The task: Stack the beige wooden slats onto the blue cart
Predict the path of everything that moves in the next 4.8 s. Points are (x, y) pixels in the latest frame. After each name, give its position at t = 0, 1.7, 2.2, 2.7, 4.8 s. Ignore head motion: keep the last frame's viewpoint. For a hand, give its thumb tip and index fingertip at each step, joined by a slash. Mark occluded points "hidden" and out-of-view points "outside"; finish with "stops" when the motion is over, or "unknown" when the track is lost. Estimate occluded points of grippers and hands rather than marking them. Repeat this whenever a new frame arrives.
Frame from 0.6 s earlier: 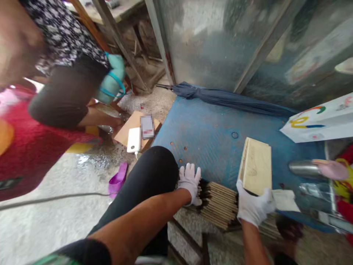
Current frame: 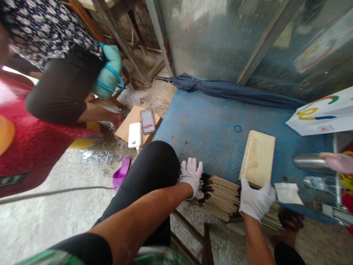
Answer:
right hand: (244, 175)/(266, 180) (266, 184)/(285, 188) (251, 227)/(279, 240) (242, 211)/(288, 231) unknown

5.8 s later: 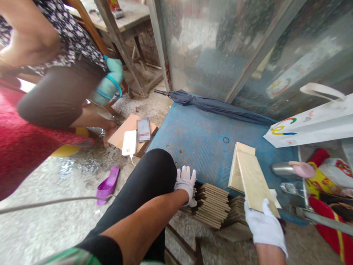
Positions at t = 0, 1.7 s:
beige wooden slat: (256, 183) (246, 169)
right hand: (263, 200)/(259, 195) (259, 202)/(257, 206)

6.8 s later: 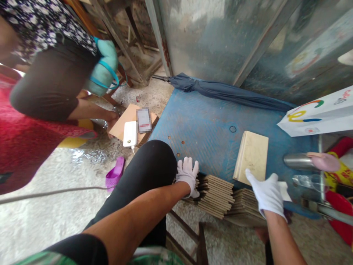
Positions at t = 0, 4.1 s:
right hand: (245, 170)/(268, 174) (297, 257)/(275, 254)

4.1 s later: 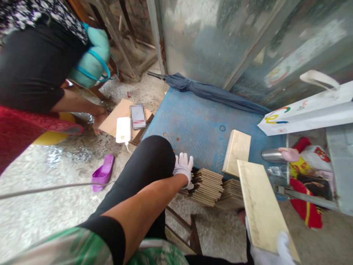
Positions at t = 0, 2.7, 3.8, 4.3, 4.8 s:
beige wooden slat: (265, 208) (241, 153) stops
beige wooden slat: hidden hidden (246, 219) (252, 199) (260, 179)
right hand: (270, 229)/(255, 228) (226, 194)/(251, 198) (244, 214)/(271, 223) unknown

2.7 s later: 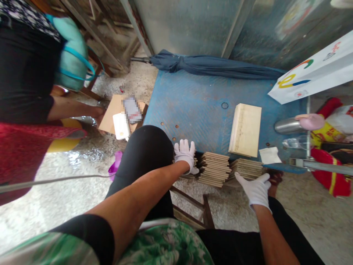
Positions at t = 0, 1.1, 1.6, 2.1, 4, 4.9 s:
beige wooden slat: hidden (253, 197) (259, 179) (266, 154) (243, 128) (243, 128)
right hand: (234, 174)/(262, 175) (254, 192)/(285, 197) unknown

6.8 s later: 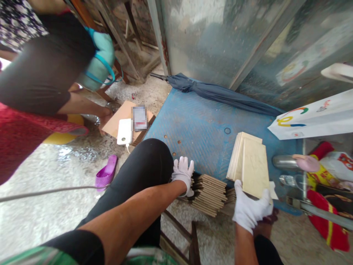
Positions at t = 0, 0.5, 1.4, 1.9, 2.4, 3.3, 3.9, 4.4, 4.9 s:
beige wooden slat: (255, 169) (252, 162) (249, 159) (249, 157) (249, 160) stops
beige wooden slat: hidden hidden hidden hidden hidden hidden (257, 228) (267, 216) (279, 200)
right hand: (239, 182)/(264, 187) (234, 177)/(258, 183) (234, 158)/(263, 160) (233, 157)/(258, 158) (255, 175)/(274, 181) (230, 198)/(259, 206) (260, 216)/(293, 238) unknown

